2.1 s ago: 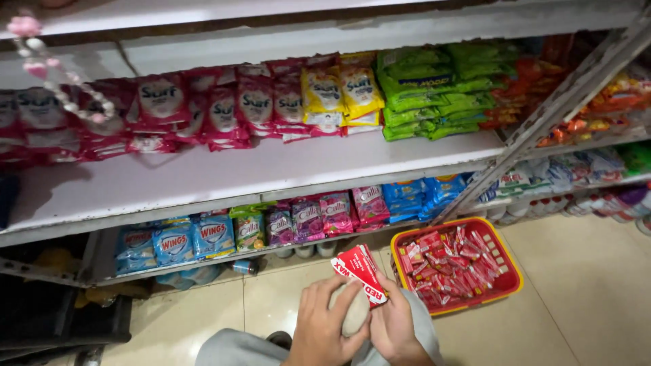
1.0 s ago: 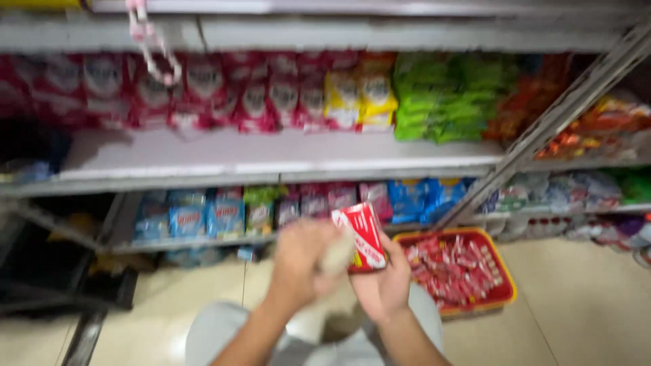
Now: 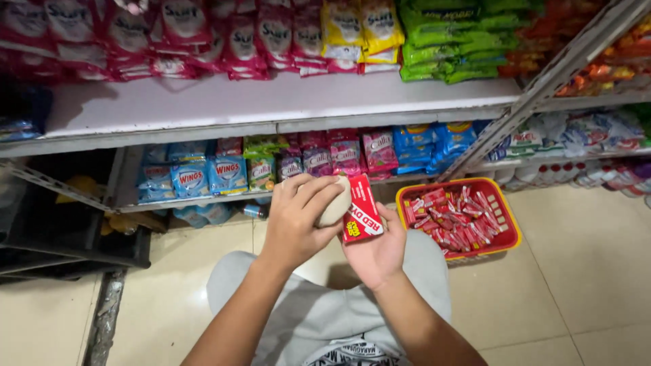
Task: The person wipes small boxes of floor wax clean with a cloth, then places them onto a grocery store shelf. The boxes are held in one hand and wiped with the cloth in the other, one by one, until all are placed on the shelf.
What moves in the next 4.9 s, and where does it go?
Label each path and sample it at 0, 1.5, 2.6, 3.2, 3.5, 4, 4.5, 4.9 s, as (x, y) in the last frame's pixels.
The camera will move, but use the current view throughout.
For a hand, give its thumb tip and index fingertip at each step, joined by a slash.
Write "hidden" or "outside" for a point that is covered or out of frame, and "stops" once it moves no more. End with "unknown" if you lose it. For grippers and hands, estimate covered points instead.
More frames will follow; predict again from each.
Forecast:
off-white wiping cloth: (334, 203) (353, 214) (338, 242) (332, 218) (368, 245) (361, 250) (336, 237) (322, 233)
small red floor wax box: (359, 209) (355, 203) (349, 205) (346, 224) (357, 199) (354, 208) (333, 208) (328, 204)
left hand: (344, 230)/(344, 193) (359, 235)/(358, 200) (345, 258)/(342, 222) (340, 247)/(340, 209) (366, 261)/(368, 224) (361, 262)/(363, 230) (339, 252)/(339, 219) (318, 244)/(317, 215)
right hand: (383, 204)/(360, 190) (374, 198)/(347, 191) (360, 195)/(348, 172) (350, 203)/(342, 182) (380, 188)/(358, 177) (369, 196)/(354, 187) (349, 208)/(342, 197) (340, 213)/(339, 202)

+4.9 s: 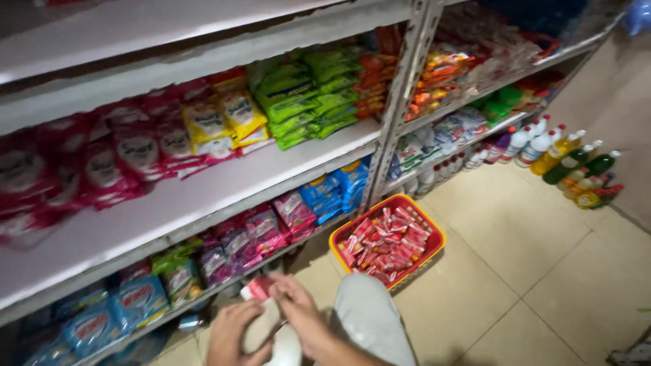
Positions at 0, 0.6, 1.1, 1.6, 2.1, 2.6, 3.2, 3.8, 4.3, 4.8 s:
off-white wiping cloth: (261, 325) (256, 324) (259, 304) (250, 301) (249, 309) (240, 302) (265, 304) (234, 307) (204, 344) outside
small red floor wax box: (259, 291) (271, 300) (254, 276) (254, 285) (266, 294) (269, 300) (253, 268) (276, 288) (255, 339) outside
left hand: (262, 338)/(249, 309) (264, 339)/(247, 307) (271, 322)/(249, 291) (264, 317)/(245, 290) (268, 322)/(242, 298) (262, 317)/(240, 297) (278, 325)/(262, 296) (239, 316)/(226, 284) outside/(202, 329) outside
right hand: (274, 295)/(271, 282) (270, 296)/(264, 278) (277, 263)/(254, 250) (273, 276)/(250, 269) (280, 274)/(254, 278) (281, 277)/(253, 279) (303, 278)/(262, 253) (276, 324)/(281, 245) outside/(244, 286) outside

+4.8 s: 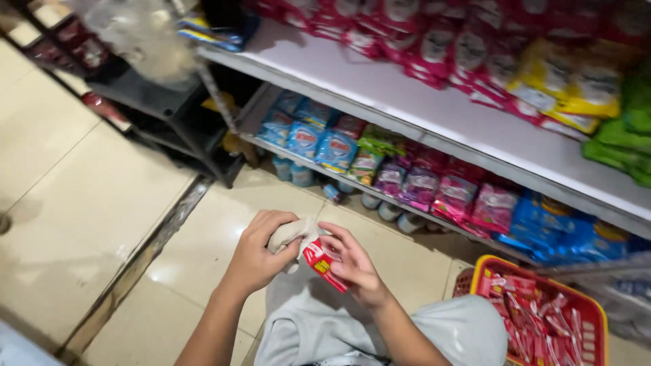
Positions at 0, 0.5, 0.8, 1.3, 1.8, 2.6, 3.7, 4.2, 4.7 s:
off-white wiping cloth: (292, 237) (354, 237) (410, 239) (418, 240) (405, 247) (404, 259) (458, 175) (446, 205) (439, 225)
small red floor wax box: (325, 264) (412, 220) (434, 217) (436, 222) (448, 224) outside outside outside outside
left hand: (300, 242)/(297, 220) (355, 243)/(353, 221) (413, 256)/(419, 230) (422, 260)/(432, 235) (402, 259)/(414, 239) (395, 264)/(406, 246) (424, 194)/(437, 175) unknown
right hand: (337, 265)/(322, 219) (436, 226)/(413, 205) (455, 228)/(439, 208) (459, 230)/(439, 213) (477, 228)/(458, 208) outside outside outside outside

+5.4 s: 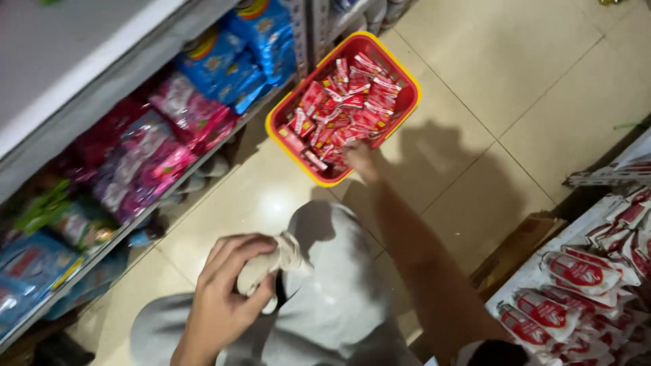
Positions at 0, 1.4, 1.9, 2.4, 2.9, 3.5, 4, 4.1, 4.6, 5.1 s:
off-white wiping cloth: (269, 266) outside outside outside outside outside outside outside outside outside
left hand: (271, 272)/(270, 244) outside outside outside outside outside outside outside outside outside
right hand: (343, 148)/(343, 147) outside outside outside outside outside outside outside outside outside

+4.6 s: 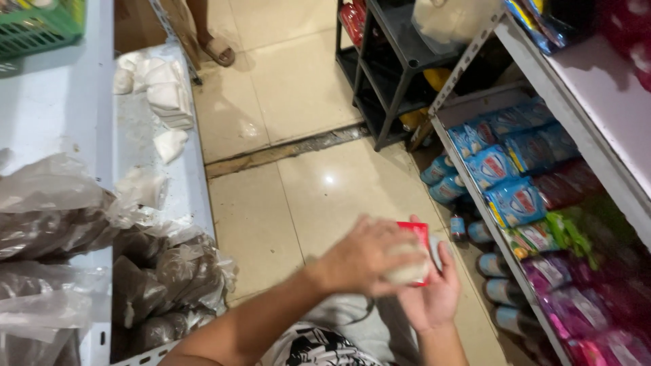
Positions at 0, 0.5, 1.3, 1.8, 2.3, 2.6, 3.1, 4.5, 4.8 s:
off-white wiping cloth: (405, 264) (429, 269) (450, 302) (500, 331) (507, 336) outside outside outside outside
small red floor wax box: (413, 251) (430, 265) (453, 267) (503, 298) (502, 333) (548, 365) outside outside outside
left hand: (404, 293)/(425, 264) (433, 295)/(452, 266) (439, 325)/(473, 308) (486, 344)/(520, 340) (484, 358)/(516, 345) outside outside outside outside
right hand: (442, 244)/(410, 219) (452, 261)/(428, 237) (495, 268)/(460, 234) (548, 314)/(510, 275) (548, 351)/(526, 307) outside/(582, 349) outside outside outside

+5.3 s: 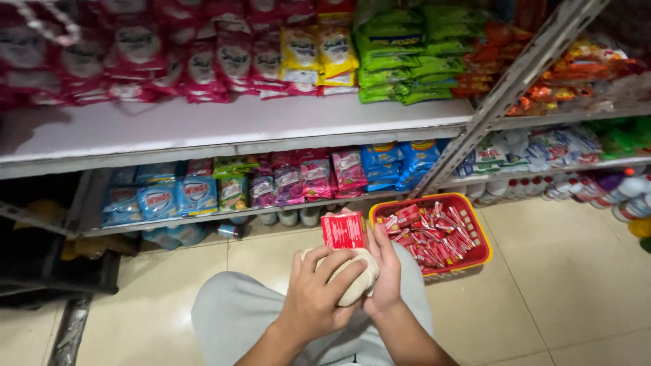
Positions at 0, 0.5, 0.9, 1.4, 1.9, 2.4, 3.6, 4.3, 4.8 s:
off-white wiping cloth: (353, 277) (351, 272) (353, 250) (334, 256) (309, 252) (304, 244) (313, 265) (318, 233) (314, 244)
small red floor wax box: (345, 240) (343, 236) (367, 213) (344, 218) (315, 225) (310, 222) (324, 235) (332, 242) (324, 237)
left hand: (358, 293)/(358, 260) (359, 291)/(356, 256) (370, 274)/(366, 236) (352, 274)/(343, 238) (317, 263)/(303, 234) (315, 259)/(300, 232) (323, 272)/(313, 249) (328, 249)/(318, 218) (325, 257)/(311, 232)
right hand: (382, 227)/(346, 213) (384, 224)/(347, 213) (414, 216)/(374, 180) (390, 206)/(343, 186) (362, 218)/(322, 197) (355, 220)/(315, 203) (331, 238)/(329, 207) (357, 220)/(327, 203) (360, 220)/(321, 205)

